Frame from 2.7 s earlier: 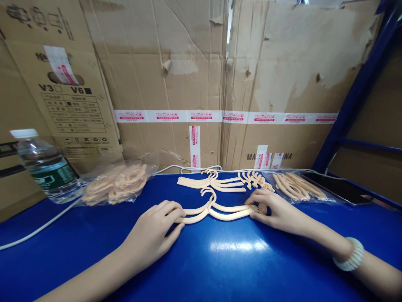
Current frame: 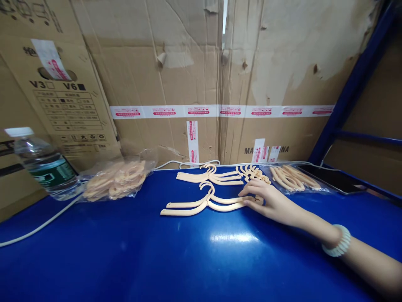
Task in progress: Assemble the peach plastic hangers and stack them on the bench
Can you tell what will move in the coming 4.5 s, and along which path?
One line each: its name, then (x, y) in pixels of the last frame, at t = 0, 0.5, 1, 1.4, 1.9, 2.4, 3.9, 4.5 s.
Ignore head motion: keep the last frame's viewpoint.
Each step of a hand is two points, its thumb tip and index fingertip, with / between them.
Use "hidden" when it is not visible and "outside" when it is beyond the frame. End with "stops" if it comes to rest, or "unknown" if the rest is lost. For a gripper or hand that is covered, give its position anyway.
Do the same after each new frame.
peach plastic hanger: (209, 179) (209, 179) (209, 179) (209, 179) (211, 180) (205, 164) (208, 195) (206, 182)
curved peach plastic clip: hidden hidden hidden hidden (251, 172) (272, 162) (262, 182) (267, 177)
right hand: (244, 200)/(240, 199) (246, 198)/(242, 198) (260, 172)/(257, 174) (258, 179)/(250, 176) (256, 174)/(251, 175) (283, 158)/(276, 160) (251, 193)/(256, 197) (256, 179)/(254, 182)

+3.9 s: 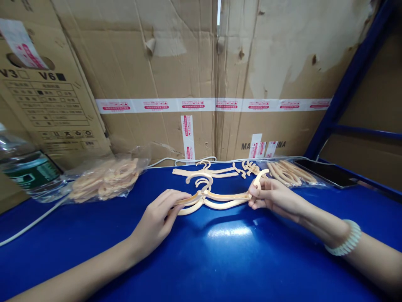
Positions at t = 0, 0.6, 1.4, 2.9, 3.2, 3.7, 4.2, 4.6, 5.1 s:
peach plastic hanger: (202, 194) (200, 180) (205, 195) (209, 191) stops
curved peach plastic clip: (259, 179) (264, 173) (263, 194) (268, 189) (268, 188) (265, 187) (264, 187) stops
left hand: (180, 203)/(191, 199) (181, 202)/(191, 196) (180, 213)/(184, 216) (186, 216)/(192, 194) (180, 207)/(186, 190) (175, 203)/(183, 192) (175, 204)/(183, 192) (177, 203)/(181, 202) (181, 219)/(178, 233)
right hand: (247, 190)/(253, 194) (253, 176)/(250, 178) (259, 199)/(261, 198) (237, 203)/(231, 196) (236, 204)/(230, 196) (234, 204)/(229, 197) (236, 207)/(226, 198) (239, 213)/(239, 216) (240, 226)/(246, 231)

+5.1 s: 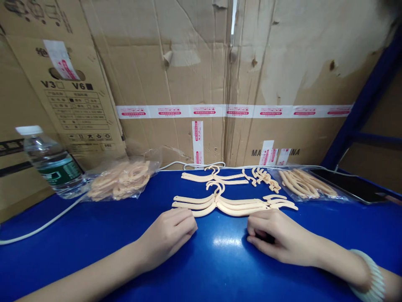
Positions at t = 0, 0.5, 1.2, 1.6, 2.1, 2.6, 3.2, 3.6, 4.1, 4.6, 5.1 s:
peach plastic hanger: (214, 178) (214, 178) (214, 178) (214, 178) (214, 178) (214, 178) (214, 178) (216, 178) (215, 177) (215, 193) (214, 196)
curved peach plastic clip: hidden hidden hidden hidden (248, 175) (248, 175) (249, 177) (252, 177) (265, 172) (282, 178) (274, 188)
left hand: (191, 225)/(188, 239) (190, 225)/(195, 233) (198, 230)/(193, 238) (194, 227)/(189, 238) (194, 231)/(195, 242) (183, 219)/(184, 231) (197, 183)/(198, 179) (203, 182)/(202, 178) (194, 191)/(198, 187) (193, 205)/(201, 203) (193, 204)/(198, 203)
right hand: (252, 238)/(258, 244) (252, 239)/(254, 243) (252, 238)/(254, 243) (252, 237)/(254, 242) (253, 237)/(256, 243) (257, 212)/(257, 217) (256, 185)/(251, 184) (251, 184)/(250, 186) (274, 166)/(262, 169) (263, 190)/(262, 190) (261, 194)/(263, 200)

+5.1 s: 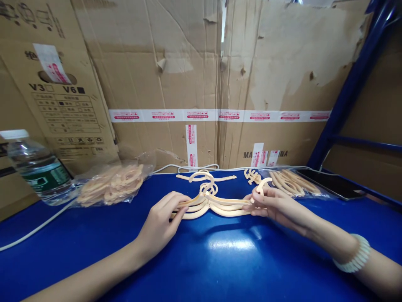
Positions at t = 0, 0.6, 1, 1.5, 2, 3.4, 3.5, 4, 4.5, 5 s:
peach plastic hanger: (206, 197) (206, 195) (204, 186) (204, 186) (204, 187) (206, 219) (206, 220) (209, 213) (209, 208) (208, 209)
curved peach plastic clip: (261, 187) (260, 187) (264, 184) (267, 184) (268, 184) (268, 214) (268, 217) (267, 210) stops
left hand: (186, 205)/(191, 204) (187, 206)/(193, 205) (187, 208)/(195, 204) (187, 208)/(196, 203) (188, 208)/(197, 203) (178, 220)/(179, 224) (180, 225)/(179, 230) (178, 218)/(176, 226) (180, 213)/(177, 221) (180, 217)/(185, 222)
right hand: (250, 193)/(252, 199) (251, 196)/(257, 201) (251, 195)/(260, 199) (253, 194)/(262, 197) (253, 195)/(262, 198) (271, 210)/(268, 208) (270, 215)/(268, 212) (270, 207)/(272, 208) (269, 205)/(269, 206) (262, 196)/(264, 200)

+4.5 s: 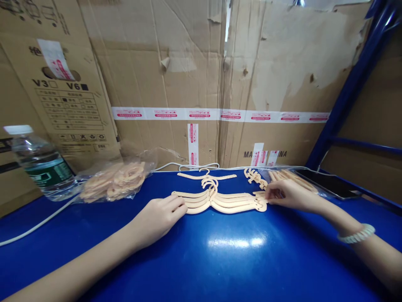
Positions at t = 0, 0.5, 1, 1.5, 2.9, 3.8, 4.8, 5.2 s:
left hand: (182, 209)/(180, 217) (183, 212)/(187, 217) (178, 207)/(184, 211) (187, 212)/(183, 218) (183, 207)/(180, 214) (182, 207)/(187, 206) (181, 206)/(186, 207) (177, 193)/(182, 194)
right hand: (268, 202)/(268, 203) (262, 194)/(264, 198) (266, 178)/(263, 179) (266, 179)/(276, 187) (263, 182)/(271, 186) (264, 180)/(267, 186) (266, 189)/(271, 187) (264, 175)/(266, 179)

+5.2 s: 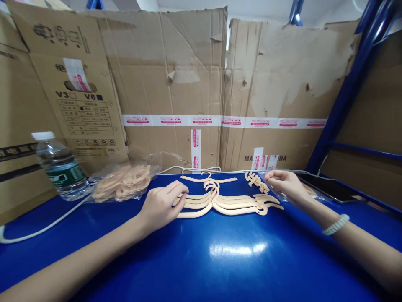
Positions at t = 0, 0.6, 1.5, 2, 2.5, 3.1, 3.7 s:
peach plastic hanger: (209, 179) (210, 180) (209, 170) (210, 188) (211, 195) (212, 201) (213, 194)
curved peach plastic clip: hidden (250, 176) (264, 168) (251, 179) (267, 183) (257, 186) (265, 185)
left hand: (182, 194)/(186, 195) (197, 182)/(200, 177) (195, 177)/(196, 176) (194, 206)/(200, 198) (193, 208)/(203, 201) (194, 210)/(205, 204) (196, 212)/(205, 204)
right hand: (263, 178)/(265, 182) (254, 181)/(248, 183) (261, 169)/(256, 169) (264, 182)/(261, 180) (253, 191)/(255, 194) (251, 198)/(254, 202) (253, 195)/(257, 198)

